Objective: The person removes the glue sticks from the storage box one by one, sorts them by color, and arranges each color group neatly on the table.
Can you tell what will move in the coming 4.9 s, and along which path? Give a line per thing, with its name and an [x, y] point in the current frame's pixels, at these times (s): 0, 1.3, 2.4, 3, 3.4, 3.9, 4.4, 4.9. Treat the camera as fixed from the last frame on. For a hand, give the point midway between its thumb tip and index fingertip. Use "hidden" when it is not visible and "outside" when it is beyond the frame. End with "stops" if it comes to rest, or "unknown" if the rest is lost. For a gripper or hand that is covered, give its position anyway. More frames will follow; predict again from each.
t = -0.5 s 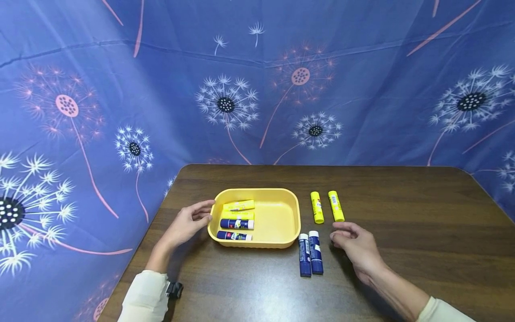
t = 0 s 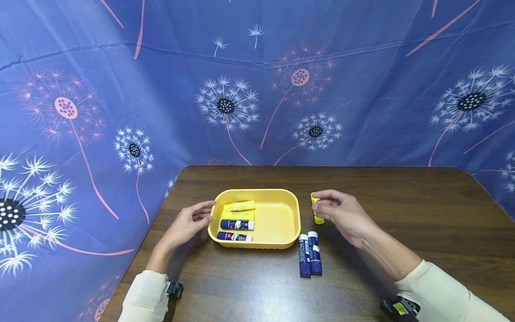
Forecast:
yellow glue stick: [238, 215] [238, 215] [236, 221] [239, 213] [246, 197] [285, 173] [327, 177] [357, 199]
right hand: [318, 203] [245, 208] [241, 222] [243, 214] [252, 196] [291, 172] [335, 175] [366, 197]

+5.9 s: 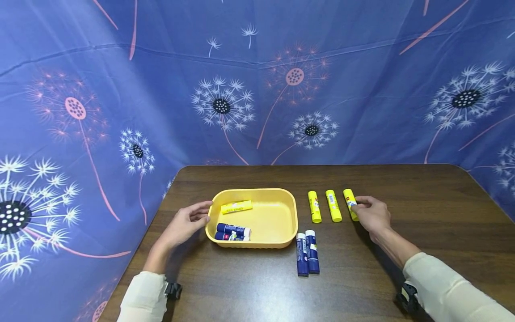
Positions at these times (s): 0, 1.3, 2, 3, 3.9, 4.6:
yellow glue stick: [352, 205] [335, 202] stops
blue glue stick: [233, 230] [233, 230] [233, 230] [232, 228] [237, 211] [277, 179]
right hand: [361, 204] [300, 177] [247, 203] [237, 232] [240, 212] [282, 177]

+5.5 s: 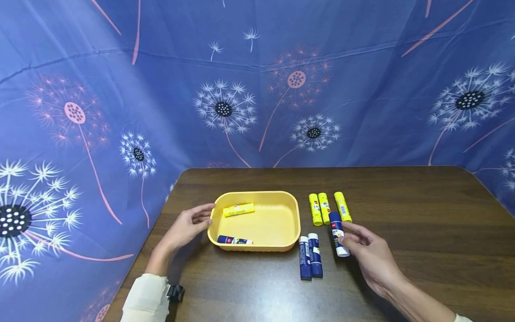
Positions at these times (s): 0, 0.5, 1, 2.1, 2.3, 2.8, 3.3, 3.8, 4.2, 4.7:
blue glue stick: [339, 234] [337, 251] [332, 251] [326, 247] stops
right hand: [346, 233] [346, 250] [341, 253] [326, 209] [299, 203] [250, 210] [238, 229] [236, 241] [237, 242] [236, 238]

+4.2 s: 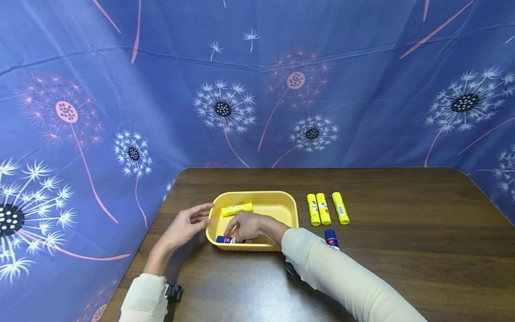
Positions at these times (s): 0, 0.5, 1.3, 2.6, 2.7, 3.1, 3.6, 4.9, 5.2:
blue glue stick: [233, 240] [233, 236] [246, 206] [318, 197] [322, 202] [336, 222] [349, 248] [349, 253] [349, 254]
right hand: [236, 243] [235, 238] [249, 204] [325, 192] [330, 197] [346, 218] [360, 244] [359, 251] [360, 250]

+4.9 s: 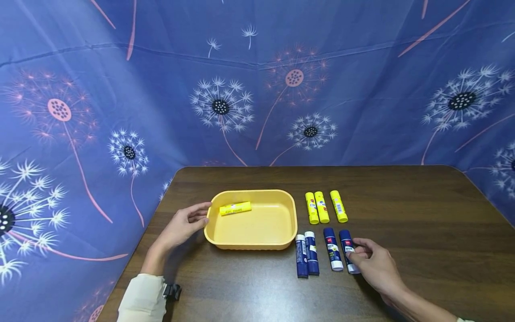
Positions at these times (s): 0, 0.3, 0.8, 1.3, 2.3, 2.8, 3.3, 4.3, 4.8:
right hand: [358, 250] [360, 249] [351, 206] [288, 196] [242, 206] [240, 208] [240, 211] [236, 217] [234, 208]

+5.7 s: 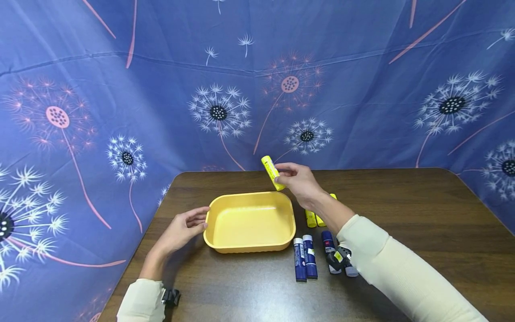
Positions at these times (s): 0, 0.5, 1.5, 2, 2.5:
yellow glue stick: [273, 173] [313, 175] [355, 201] [354, 207] [353, 208]
right hand: [279, 174] [320, 175] [363, 203] [363, 209] [362, 210]

